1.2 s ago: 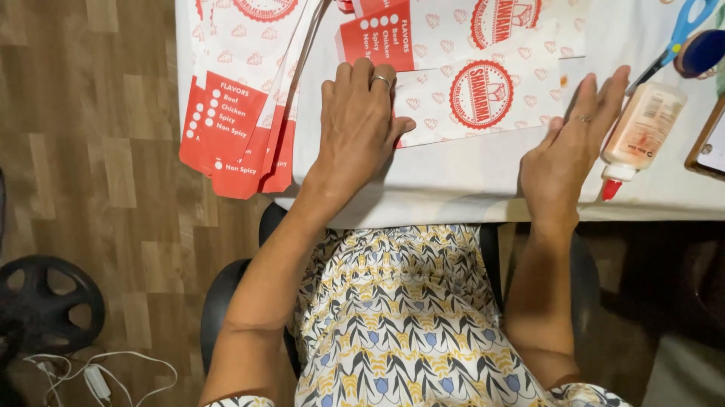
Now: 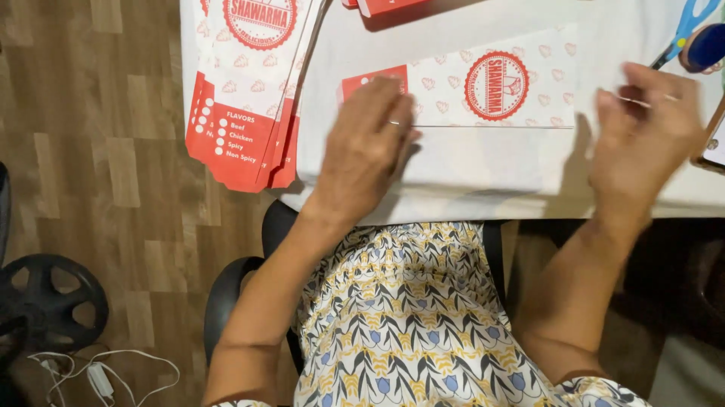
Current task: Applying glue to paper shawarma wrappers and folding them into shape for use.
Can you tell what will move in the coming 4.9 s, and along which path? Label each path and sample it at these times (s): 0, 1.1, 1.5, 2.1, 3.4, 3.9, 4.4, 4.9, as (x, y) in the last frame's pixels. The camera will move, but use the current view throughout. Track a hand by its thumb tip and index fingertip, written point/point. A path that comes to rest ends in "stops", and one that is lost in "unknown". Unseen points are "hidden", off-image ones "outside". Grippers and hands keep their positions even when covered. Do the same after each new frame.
white glue bottle with red nozzle: hidden (615, 105) (654, 116) (588, 155) (480, 125) (492, 108) (661, 137) (632, 115)
folded red and white shawarma wrapper: (464, 88) (474, 86) (476, 85) (473, 83) (471, 71) (481, 68) (478, 76) (463, 85)
left hand: (409, 133)/(401, 91) (422, 80)/(408, 83) (422, 80)/(407, 83) (426, 71)/(407, 81) (429, 51)/(402, 57) (428, 52)/(409, 65) (426, 65)/(413, 78) (425, 117)/(418, 119)
right hand: (614, 94)/(628, 70) (609, 103)/(639, 92) (653, 113)/(675, 109) (572, 156)/(608, 166) (471, 131)/(509, 117) (489, 117)/(513, 105) (658, 133)/(717, 127) (647, 115)/(655, 112)

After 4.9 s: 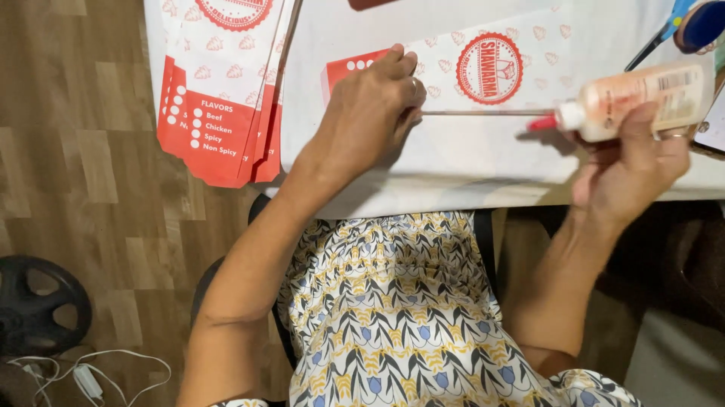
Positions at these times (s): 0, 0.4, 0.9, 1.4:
right hand: (643, 103)/(651, 100) (652, 103)/(674, 96) (549, 104)/(547, 108) (551, 104)/(546, 104)

